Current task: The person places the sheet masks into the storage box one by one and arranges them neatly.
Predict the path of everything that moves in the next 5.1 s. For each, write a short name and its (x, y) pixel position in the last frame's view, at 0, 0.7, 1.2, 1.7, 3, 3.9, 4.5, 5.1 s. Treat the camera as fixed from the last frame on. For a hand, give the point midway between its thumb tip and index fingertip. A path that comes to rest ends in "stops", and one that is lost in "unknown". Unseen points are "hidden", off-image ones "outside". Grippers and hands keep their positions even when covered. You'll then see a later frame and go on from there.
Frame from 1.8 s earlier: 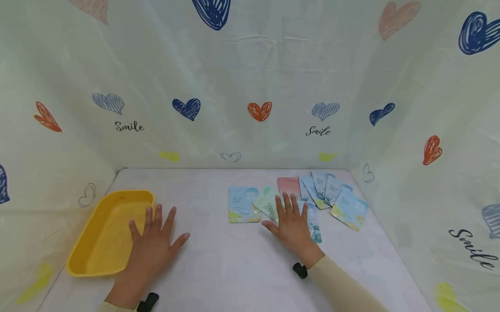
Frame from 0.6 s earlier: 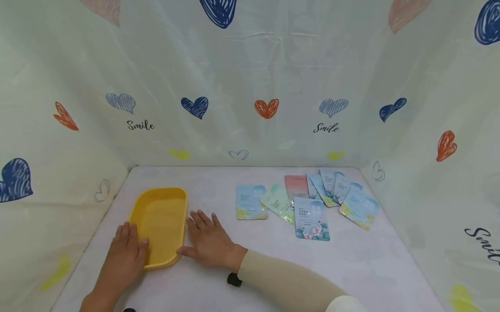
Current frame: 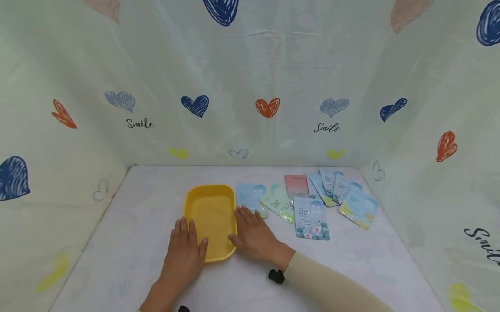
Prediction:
yellow plastic storage tray: (209, 223) (219, 220) stops
blue and yellow sheet mask packet: (252, 200) (252, 200) (252, 200) (252, 200) (254, 201) (262, 191) (268, 204) (271, 191)
right hand: (228, 225) (239, 222) (239, 221) (254, 190) (252, 192) (259, 176) (270, 189) (278, 177)

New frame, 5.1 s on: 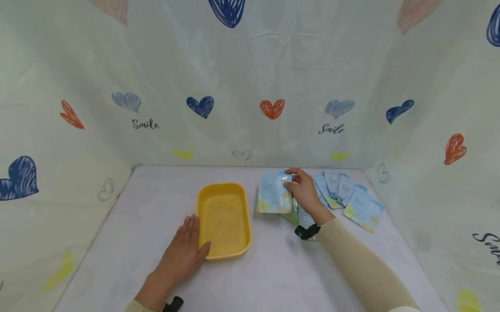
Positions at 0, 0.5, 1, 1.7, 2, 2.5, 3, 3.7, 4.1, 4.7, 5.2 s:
blue and yellow sheet mask packet: (275, 192) (257, 193) (238, 201) (225, 214) (226, 215) (228, 218) stops
blue sheet mask packet with pink flowers: (308, 219) (308, 219) (308, 219) (308, 219) (308, 219) (308, 219) (308, 219) (308, 219) (308, 219) (308, 219) (320, 214)
right hand: (282, 178) (265, 179) (242, 186) (224, 200) (225, 201) (229, 205) (234, 205) (272, 184) (309, 189) (317, 207) (315, 211)

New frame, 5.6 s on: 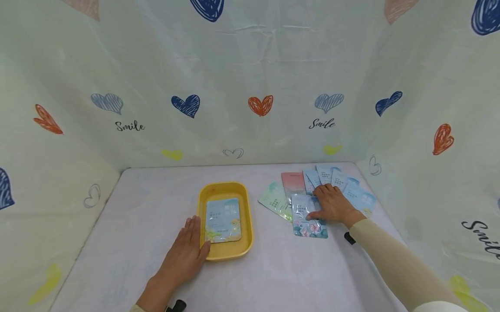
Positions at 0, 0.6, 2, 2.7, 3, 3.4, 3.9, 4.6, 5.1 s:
blue sheet mask packet with pink flowers: (309, 215) (306, 207) (295, 207) (278, 198) (263, 195) (238, 202) (222, 213) stops
right hand: (310, 208) (308, 191) (300, 196) (285, 186) (270, 183) (243, 189) (226, 198) (222, 202) (225, 206)

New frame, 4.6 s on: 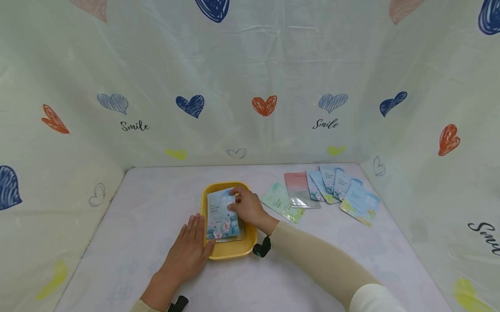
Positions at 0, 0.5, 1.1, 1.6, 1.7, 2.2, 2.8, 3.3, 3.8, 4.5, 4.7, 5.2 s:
green sheet mask packet: (282, 202) (282, 202) (282, 202) (282, 202) (282, 202) (284, 204) (279, 206) (276, 210) (278, 216) (283, 223) stops
right hand: (225, 202) (228, 206) (235, 202) (262, 186) (274, 188) (284, 208) (276, 217) (275, 216) (272, 223) (272, 214) stops

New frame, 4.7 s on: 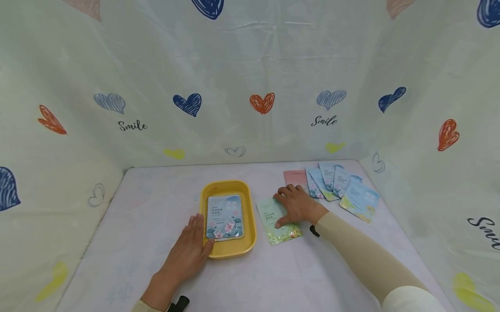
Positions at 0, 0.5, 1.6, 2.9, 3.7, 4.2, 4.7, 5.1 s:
green sheet mask packet: (279, 220) (280, 220) (276, 216) (284, 199) (283, 201) (280, 196) (270, 187) (242, 195)
right hand: (272, 213) (273, 214) (276, 201) (289, 187) (285, 193) (285, 188) (274, 180) (245, 186)

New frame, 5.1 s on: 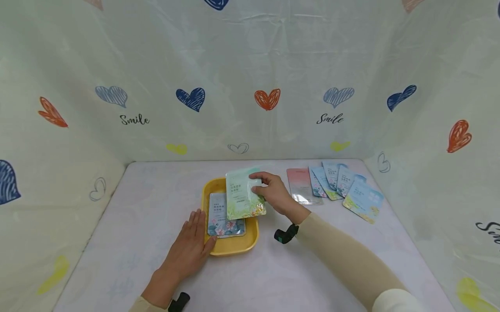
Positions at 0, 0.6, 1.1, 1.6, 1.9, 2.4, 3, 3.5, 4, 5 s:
green sheet mask packet: (245, 193) (225, 207) (224, 210) (225, 211) stops
pink and silver sheet mask packet: (304, 186) (304, 186) (304, 186) (304, 186) (304, 186) (304, 186) (306, 187) (296, 196) (292, 203) (292, 200)
right hand: (247, 184) (224, 197) (225, 201) (232, 201) (237, 195) (274, 180) (300, 194) (288, 206) (286, 199) (286, 195)

